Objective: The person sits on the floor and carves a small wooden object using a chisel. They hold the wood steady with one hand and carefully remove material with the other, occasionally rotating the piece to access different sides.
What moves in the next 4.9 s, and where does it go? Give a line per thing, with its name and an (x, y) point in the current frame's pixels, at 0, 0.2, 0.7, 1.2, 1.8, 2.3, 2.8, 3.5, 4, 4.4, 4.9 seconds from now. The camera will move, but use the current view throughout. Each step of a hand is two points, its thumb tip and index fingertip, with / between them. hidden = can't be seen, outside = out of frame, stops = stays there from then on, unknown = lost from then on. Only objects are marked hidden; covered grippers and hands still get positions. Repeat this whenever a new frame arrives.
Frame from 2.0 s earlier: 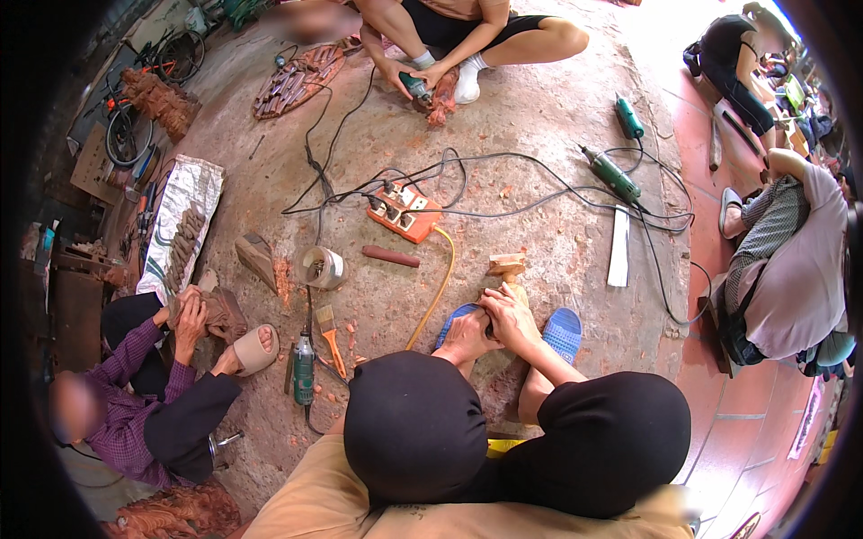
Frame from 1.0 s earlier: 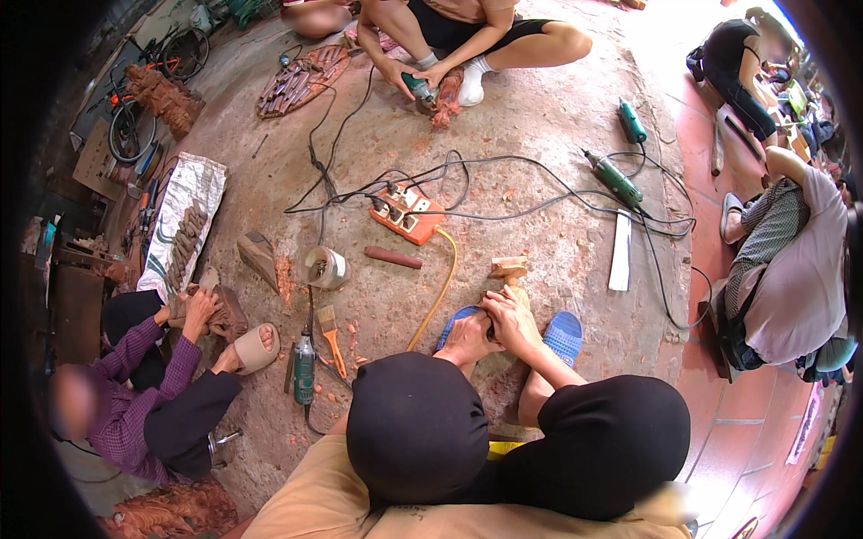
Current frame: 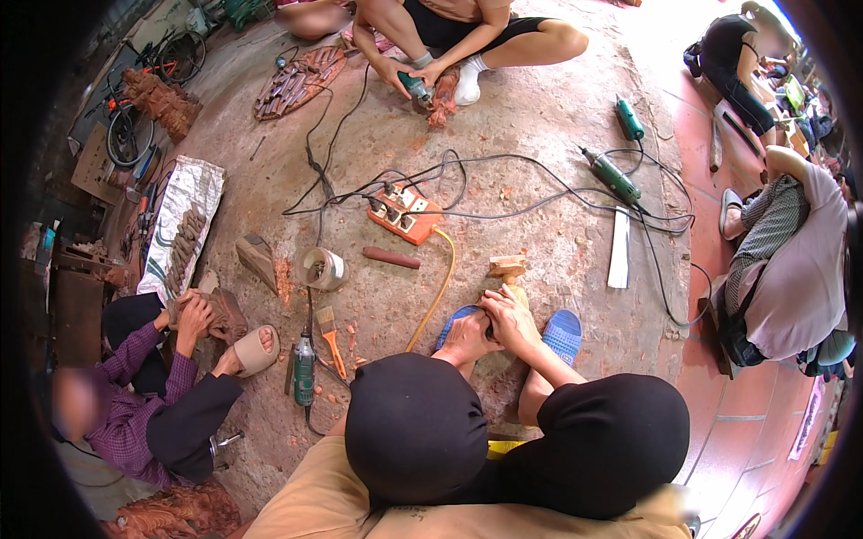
small carved wooden statue: (510, 284) (510, 284) (509, 284) (510, 284) (505, 302) (505, 303) (504, 297) (512, 302) (514, 306) (512, 292) (513, 306)
folded brown sandpaper piece: (488, 327) (488, 327) (488, 327) (491, 310) (495, 307) (501, 293) (500, 298) (500, 305) (541, 290) (496, 295) (507, 291)
right hand: (491, 315)/(483, 301) (491, 315)/(483, 302) (491, 315)/(483, 302) (496, 312)/(488, 297) (512, 308)/(499, 295) (512, 309)/(502, 296) (514, 317)/(503, 299) (522, 323)/(508, 309) (542, 307)/(538, 293) (514, 319)/(502, 300) (527, 310)/(516, 297)

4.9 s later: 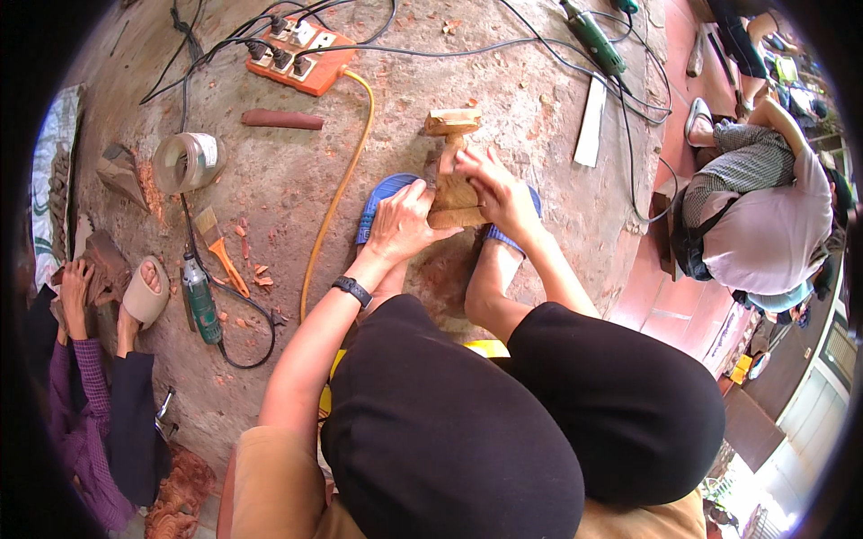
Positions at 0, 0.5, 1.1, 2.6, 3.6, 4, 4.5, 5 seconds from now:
folded brown sandpaper piece: (450, 156) (520, 167) (482, 192) (491, 196) (482, 193) (446, 209) (448, 215) (443, 216)
left hand: (459, 229)/(432, 201) (455, 231)/(425, 207) (448, 228)/(417, 208) (450, 228)/(417, 206) (450, 227)/(419, 205) (446, 226)/(419, 205) (445, 225)/(419, 206) (435, 221)/(412, 203)
right hand: (477, 183)/(463, 165) (515, 183)/(513, 172) (487, 210)/(484, 200) (512, 220)/(494, 203) (501, 224)/(486, 206) (464, 231)/(454, 219) (473, 242)/(457, 222) (464, 239)/(447, 220)

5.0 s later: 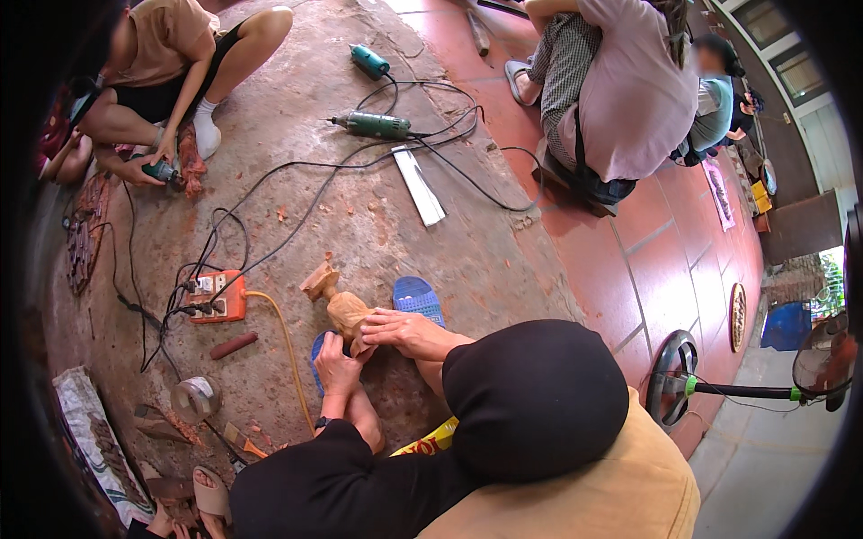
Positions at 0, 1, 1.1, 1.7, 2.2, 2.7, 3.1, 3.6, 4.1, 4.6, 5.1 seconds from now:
right hand: (388, 346)/(365, 344) (394, 348)/(367, 350) (392, 354)/(363, 359) (394, 357)/(366, 365) (394, 350)/(364, 358) (389, 354)/(361, 359) (388, 350)/(363, 359) (392, 354)/(364, 360) (395, 356)/(364, 357) stops

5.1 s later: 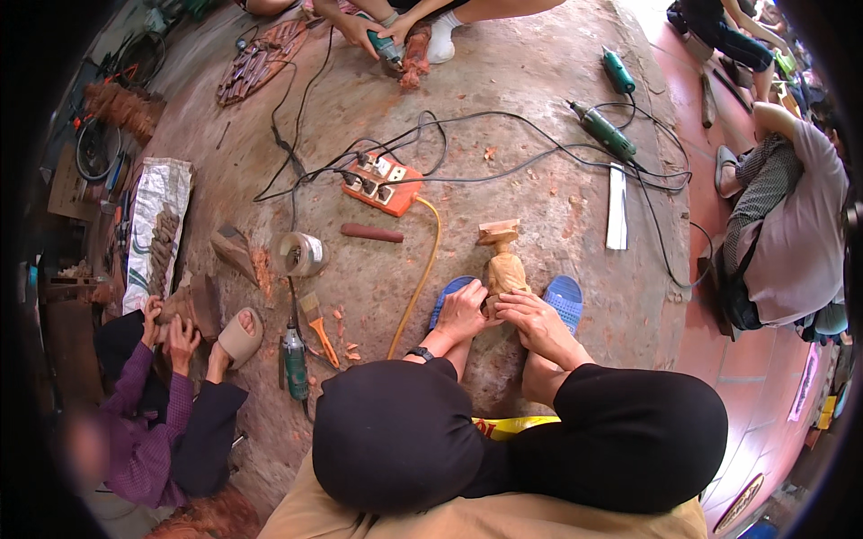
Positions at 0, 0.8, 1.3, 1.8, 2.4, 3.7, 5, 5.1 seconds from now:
folded brown sandpaper piece: (492, 306) (520, 297) (520, 298) (539, 292) (517, 300) (536, 288) (544, 237) (544, 237)
left hand: (491, 310)/(482, 298) (507, 316)/(484, 300) stops
right hand: (519, 328)/(497, 316) (536, 315)/(523, 304) (536, 309)/(527, 304) (549, 308)/(541, 299) (532, 313)/(524, 303) (545, 298)/(536, 290) (621, 232)/(629, 229) (624, 231)/(630, 227)

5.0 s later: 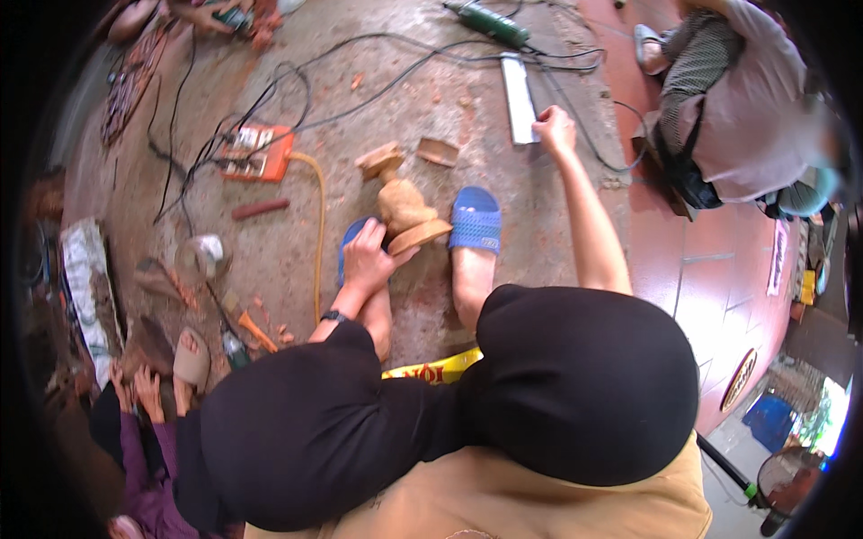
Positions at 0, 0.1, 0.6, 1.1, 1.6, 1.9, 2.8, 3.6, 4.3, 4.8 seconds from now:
thin flat metal chisel: hidden (533, 110) (541, 123) (529, 132) (465, 149) (442, 206) (444, 229) (459, 210) (457, 207) (444, 217)
left hand: (418, 248)/(388, 238) (418, 248)/(387, 238) (378, 220)/(344, 202) (401, 213)/(406, 207) (415, 246)/(377, 200) (427, 247)/(376, 192) (429, 246)/(377, 189) unknown
right hand: (535, 124)/(544, 120) (538, 123)/(545, 118) (518, 129)/(519, 125) (501, 136)/(494, 133) (430, 166)/(426, 165) (424, 210)/(429, 208) (420, 230)/(424, 225) (438, 212)/(438, 203) (443, 210)/(443, 202) (414, 233)/(416, 227)

